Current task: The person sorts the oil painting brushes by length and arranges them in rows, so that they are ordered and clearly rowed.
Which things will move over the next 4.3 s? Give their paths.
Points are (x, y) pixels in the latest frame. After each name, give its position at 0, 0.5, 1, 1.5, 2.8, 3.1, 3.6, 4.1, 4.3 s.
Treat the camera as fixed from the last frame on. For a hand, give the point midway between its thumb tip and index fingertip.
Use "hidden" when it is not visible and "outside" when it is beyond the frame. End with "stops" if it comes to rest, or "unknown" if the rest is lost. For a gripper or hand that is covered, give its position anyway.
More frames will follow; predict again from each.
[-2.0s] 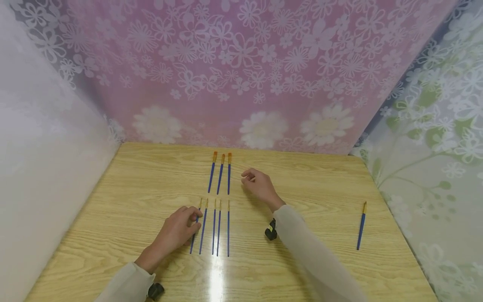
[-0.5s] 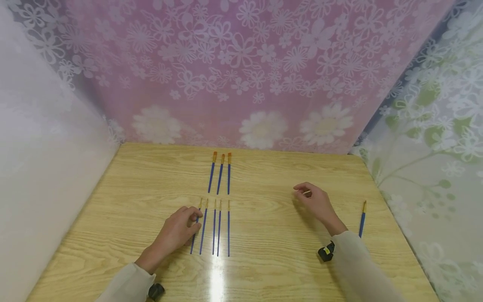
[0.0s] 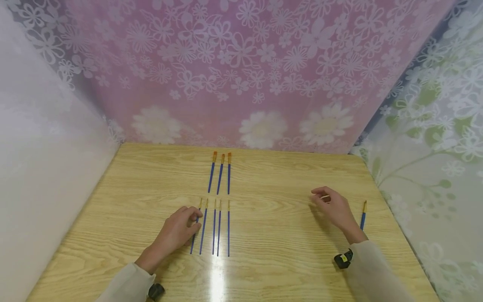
blue-handled paintbrush with gold ferrule: (362, 223) (362, 223) (362, 223) (362, 225) (355, 218) (353, 219) (353, 220) (341, 218) (339, 219)
right hand: (316, 194) (336, 200) (357, 208) (363, 213) (359, 217) (356, 218) (358, 220) (345, 216) (339, 213)

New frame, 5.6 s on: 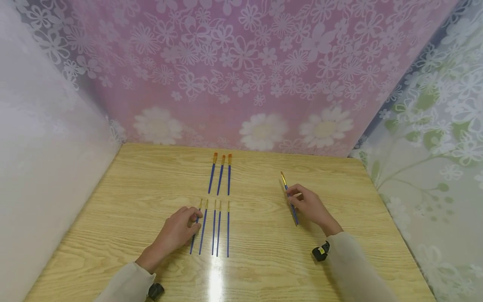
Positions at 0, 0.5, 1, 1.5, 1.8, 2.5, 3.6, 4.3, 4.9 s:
blue-handled paintbrush with gold ferrule: (289, 198) (275, 189) (263, 182) (252, 176) (247, 175) (237, 174) stops
right hand: (291, 195) (277, 188) (265, 181) (255, 175) (249, 174) (239, 173) (239, 175) (239, 175) (253, 171)

